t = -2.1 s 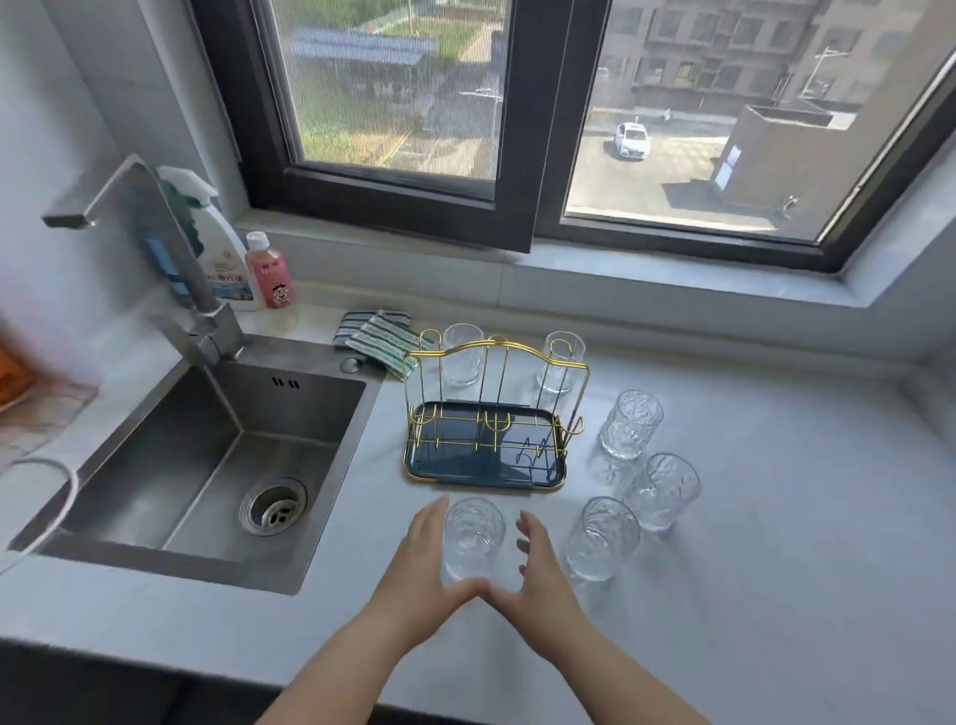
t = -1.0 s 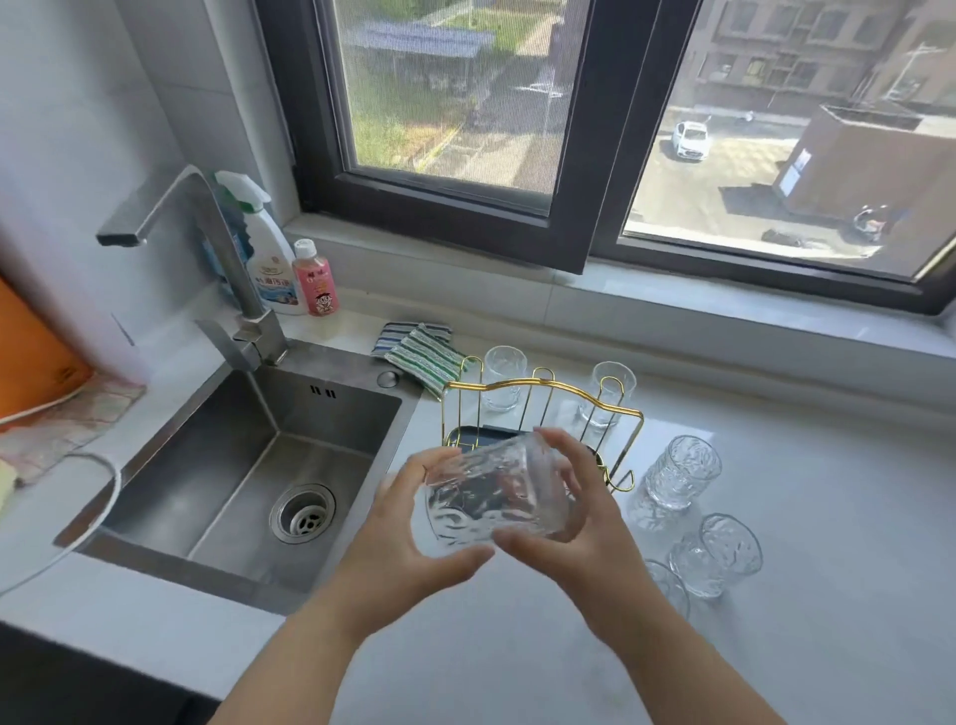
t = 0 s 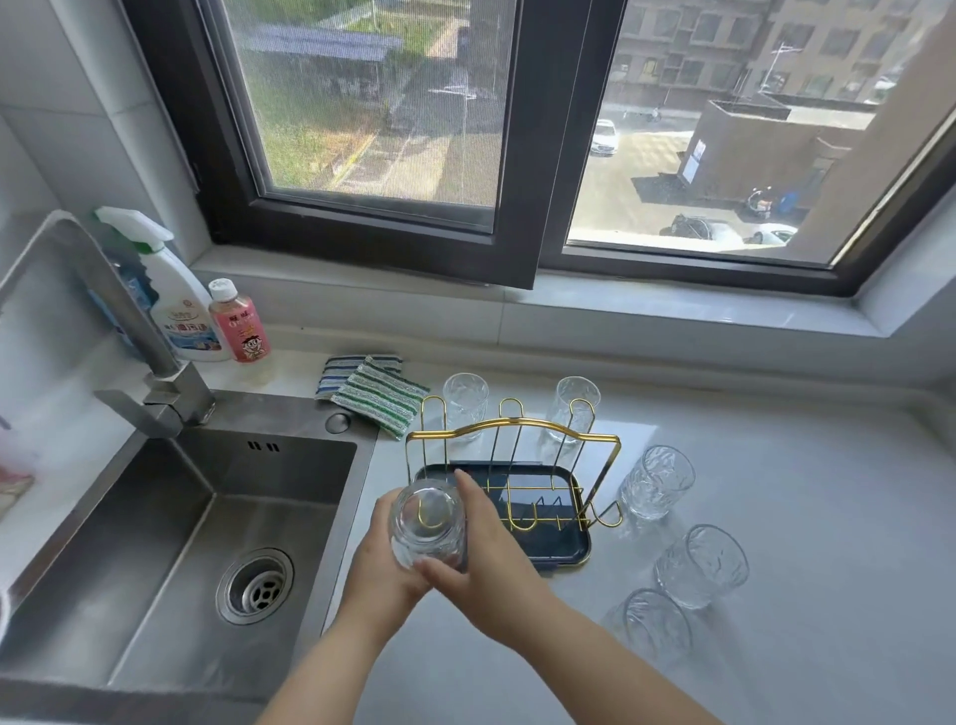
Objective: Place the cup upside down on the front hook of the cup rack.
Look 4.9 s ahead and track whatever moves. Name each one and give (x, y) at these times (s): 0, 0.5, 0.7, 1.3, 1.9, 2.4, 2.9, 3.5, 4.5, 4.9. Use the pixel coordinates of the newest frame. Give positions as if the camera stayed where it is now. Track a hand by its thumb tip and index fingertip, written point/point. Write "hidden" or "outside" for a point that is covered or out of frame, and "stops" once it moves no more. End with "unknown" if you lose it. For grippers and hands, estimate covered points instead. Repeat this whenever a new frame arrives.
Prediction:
clear patterned glass cup: (653, 628) (653, 628) (653, 628) (655, 635) (615, 607) (566, 560) (521, 521) (520, 528) stops
clear patterned glass cup: (701, 567) (701, 567) (701, 567) (701, 567) (701, 567) (701, 567) (701, 567) (701, 567) (703, 566) (706, 548)
left hand: (466, 563)/(431, 494) (515, 638)/(479, 622) (601, 665)/(577, 601) (676, 683)/(657, 595) (643, 666)/(596, 574) (550, 631)/(498, 522) (527, 560)/(482, 462) (540, 546)/(510, 456) (729, 606)/(683, 529) (745, 585)/(704, 516)
right hand: (419, 556)/(455, 463) (614, 633)/(624, 577) (620, 659)/(652, 583) (651, 679)/(663, 617) (640, 657)/(603, 577) (553, 608)/(589, 499) (499, 554)/(516, 462) (510, 577)/(529, 471) (691, 606)/(711, 551) (704, 590)/(716, 530)

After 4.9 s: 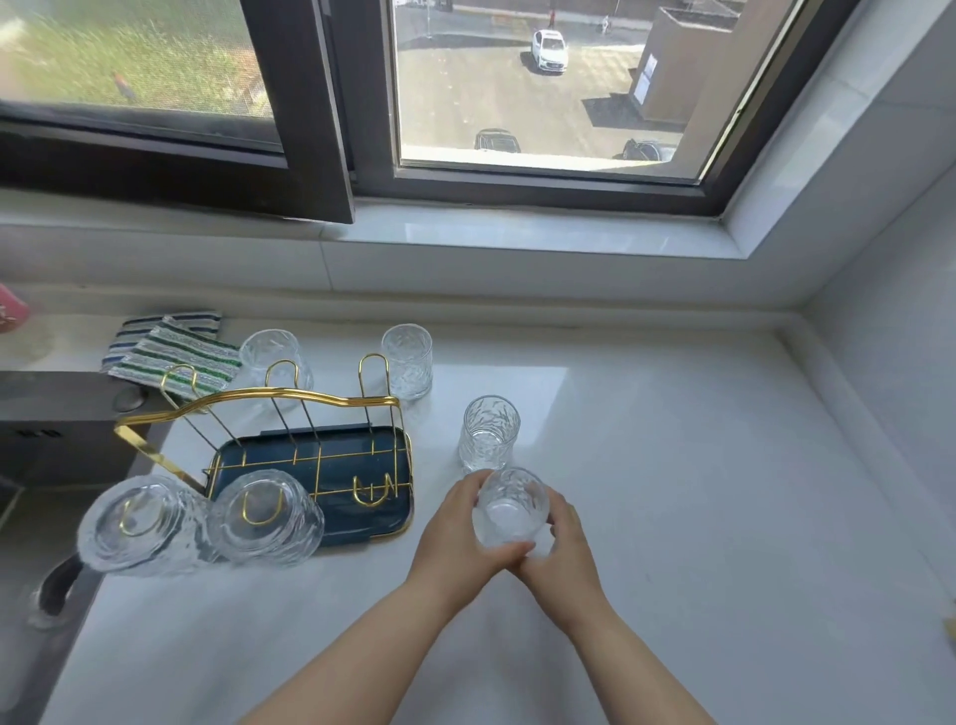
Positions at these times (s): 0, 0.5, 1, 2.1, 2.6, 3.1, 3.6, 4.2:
clear patterned glass cup: (511, 507) (481, 546) (365, 499) (365, 510) stops
clear patterned glass cup: (488, 433) (488, 433) (488, 433) (488, 433) (487, 429) (497, 448) (495, 418) (371, 341)
left hand: (535, 546)/(507, 474) (503, 612)/(463, 520) (357, 640)/(324, 610) (502, 588)/(493, 520) (491, 458)/(439, 418) (517, 472)/(478, 421) (523, 447)/(476, 404) (367, 370)/(336, 302)
right hand: (497, 554)/(516, 489) (487, 619)/(480, 507) (346, 553)/(371, 414) (481, 502)/(528, 430) (463, 468)/(485, 417) (472, 498)/(491, 433) (515, 430)/(476, 401) (360, 372)/(365, 292)

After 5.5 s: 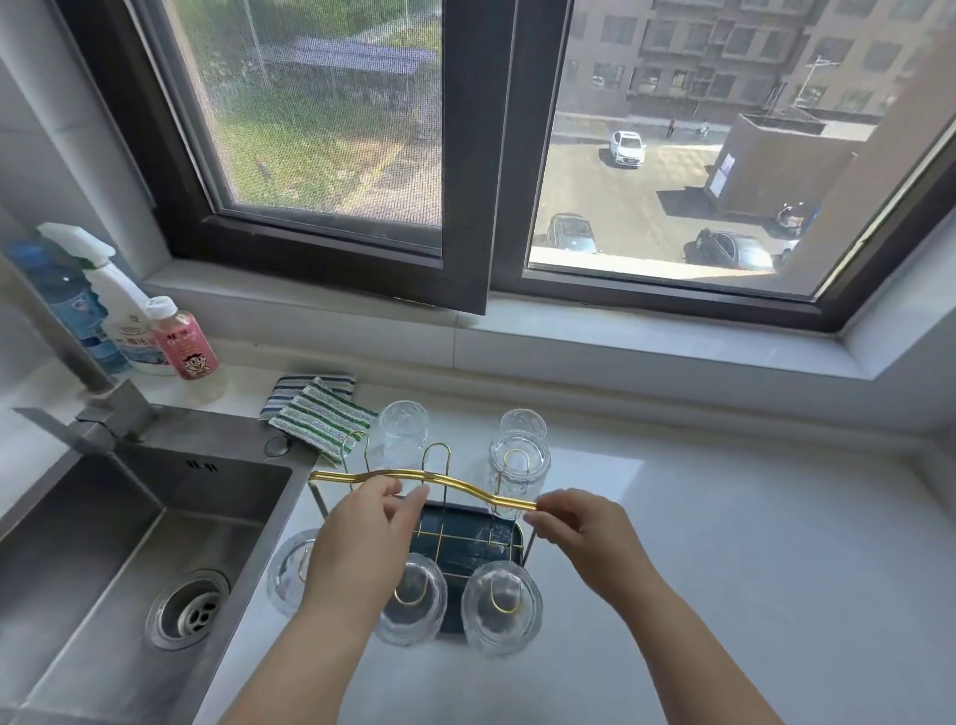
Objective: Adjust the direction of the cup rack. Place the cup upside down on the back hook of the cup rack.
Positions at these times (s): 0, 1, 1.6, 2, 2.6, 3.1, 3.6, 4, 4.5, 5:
clear patterned glass cup: (296, 571) (400, 446) (497, 470) stops
clear patterned glass cup: (411, 599) (332, 505) (419, 470) stops
clear patterned glass cup: (500, 607) (262, 568) (341, 473) stops
clear patterned glass cup: (517, 468) (397, 707) (293, 621) stops
clear patterned glass cup: (523, 426) (523, 426) (523, 426) (523, 426) (534, 436) (650, 535) (508, 609) (431, 603) (396, 602) (409, 605)
gold wire cup rack with dark blue tray: (433, 541) (401, 600) (423, 573) (417, 564) stops
left hand: (420, 475)/(407, 487) (405, 536)/(421, 532) (406, 501)/(459, 481) (564, 513)/(569, 469) (559, 477)/(548, 426) (662, 591)/(638, 482) (523, 699)/(479, 563) (402, 673)/(375, 523) (408, 653)/(391, 521) (461, 610)/(450, 505)
right hand: (525, 520)/(528, 525) (462, 557)/(452, 550) (536, 508)/(527, 499) (535, 471)/(559, 422) (513, 457)/(555, 401) (614, 589)/(669, 462) (551, 622)/(508, 568) (402, 655)/(427, 531) (367, 659)/(405, 532) (493, 455)/(492, 431)

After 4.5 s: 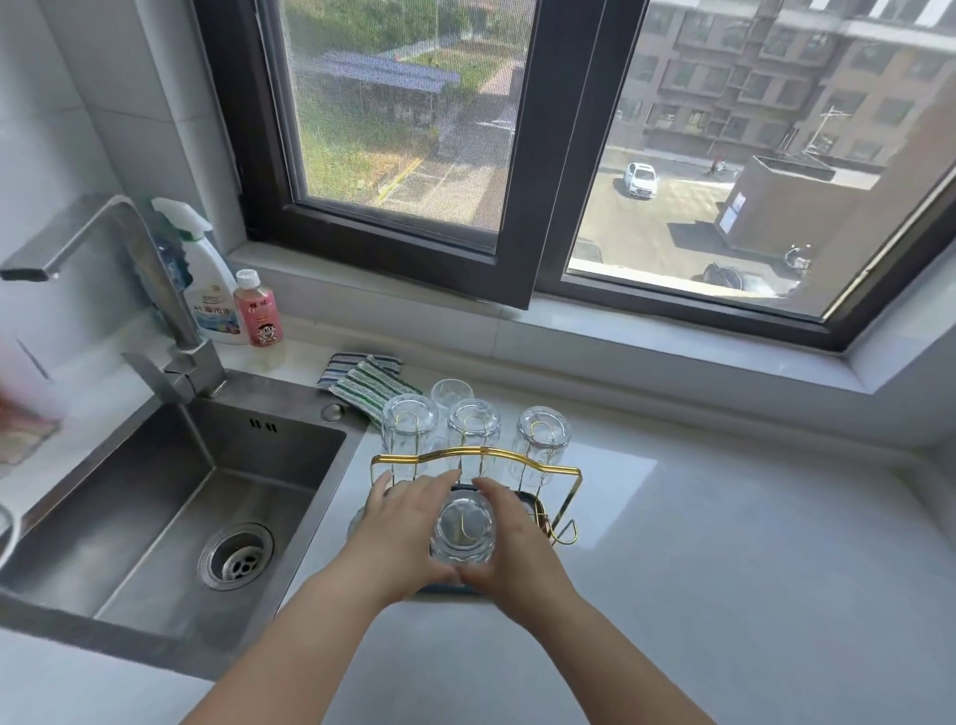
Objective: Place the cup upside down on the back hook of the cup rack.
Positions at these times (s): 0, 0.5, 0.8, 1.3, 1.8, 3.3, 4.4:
clear patterned glass cup: (451, 396) (451, 396) (451, 396) (454, 401) (576, 350) (562, 532) (548, 536)
left hand: (478, 565)/(463, 462) (528, 528)/(518, 448) (554, 462)/(549, 421) (549, 397)/(535, 380) (565, 383)/(540, 345) (567, 566)/(547, 476) (468, 553)/(448, 494)
right hand: (444, 567)/(474, 472) (552, 413)/(554, 391) (529, 387)/(530, 366) (452, 434)/(442, 393) (564, 387)/(568, 341) (539, 568)/(562, 474) (444, 552)/(473, 451)

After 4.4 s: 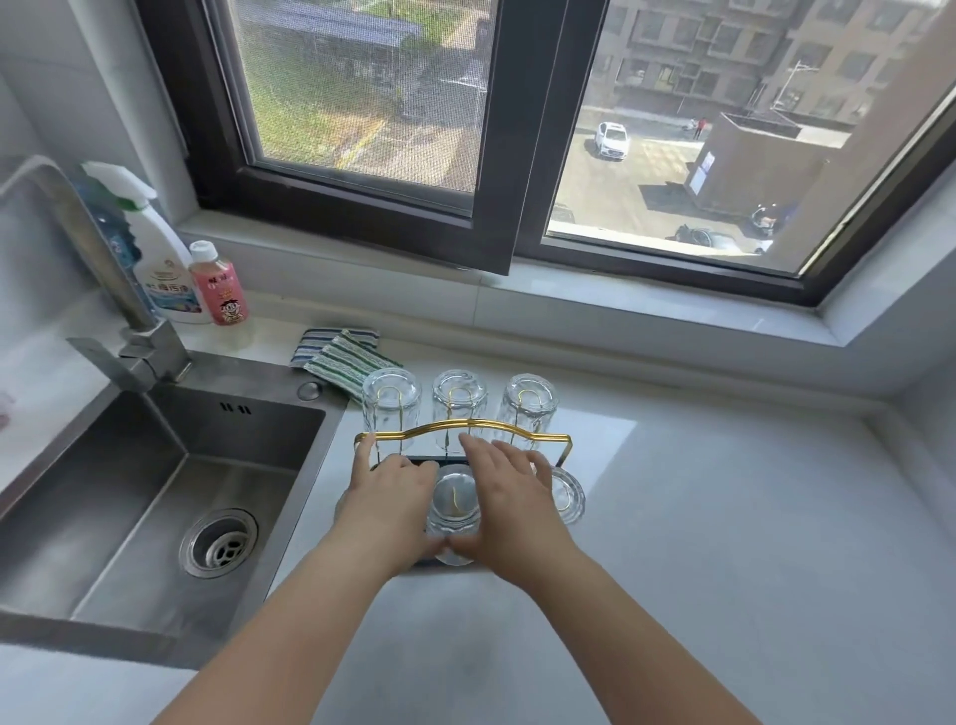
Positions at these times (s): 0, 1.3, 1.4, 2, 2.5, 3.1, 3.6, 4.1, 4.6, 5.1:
clear patterned glass cup: (362, 514) (362, 514) (375, 521) (380, 505) (382, 517) stops
left hand: (461, 527)/(437, 468) (389, 550)/(356, 448) (386, 551)/(351, 456) (394, 538)/(375, 467) (371, 518)/(341, 454) (400, 427)/(387, 357) (406, 428)/(390, 372) (406, 430)/(393, 371) (412, 392)/(411, 325) (457, 425)/(468, 368)
right hand: (436, 527)/(460, 423) (415, 551)/(437, 433) (383, 559)/(401, 444) (366, 545)/(386, 436) (387, 479)/(402, 433) (391, 421)/(387, 353) (382, 434)/(377, 366) (387, 428)/(382, 352) (455, 421)/(461, 359) (460, 429)/(460, 371)

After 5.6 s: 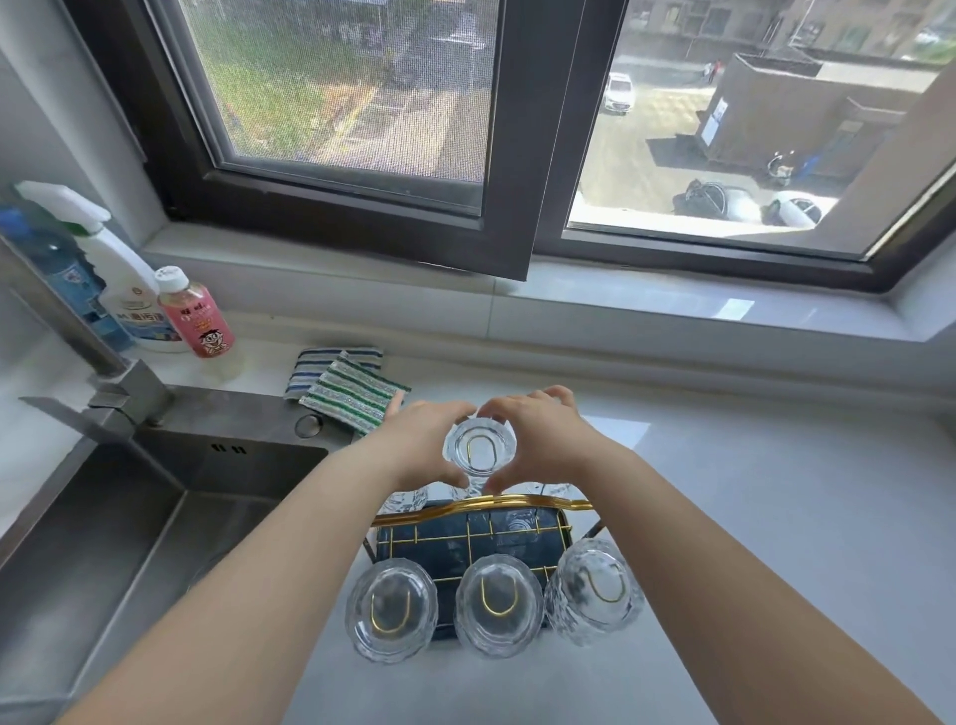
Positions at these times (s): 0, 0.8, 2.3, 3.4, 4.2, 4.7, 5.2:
clear patterned glass cup: (497, 605) (497, 605) (497, 605) (500, 614) (522, 670) stops
left hand: (474, 477)/(478, 402) (562, 477)/(554, 400) (547, 465)/(543, 400) (493, 630)/(485, 539) (562, 643)/(552, 509) (619, 641)/(609, 526) (619, 636)/(611, 513)
right hand: (477, 487)/(477, 411) (562, 487)/(565, 415) (599, 469)/(597, 407) (477, 654)/(509, 510) (597, 652)/(626, 529) (591, 649)/(627, 530) (591, 638)/(627, 526)

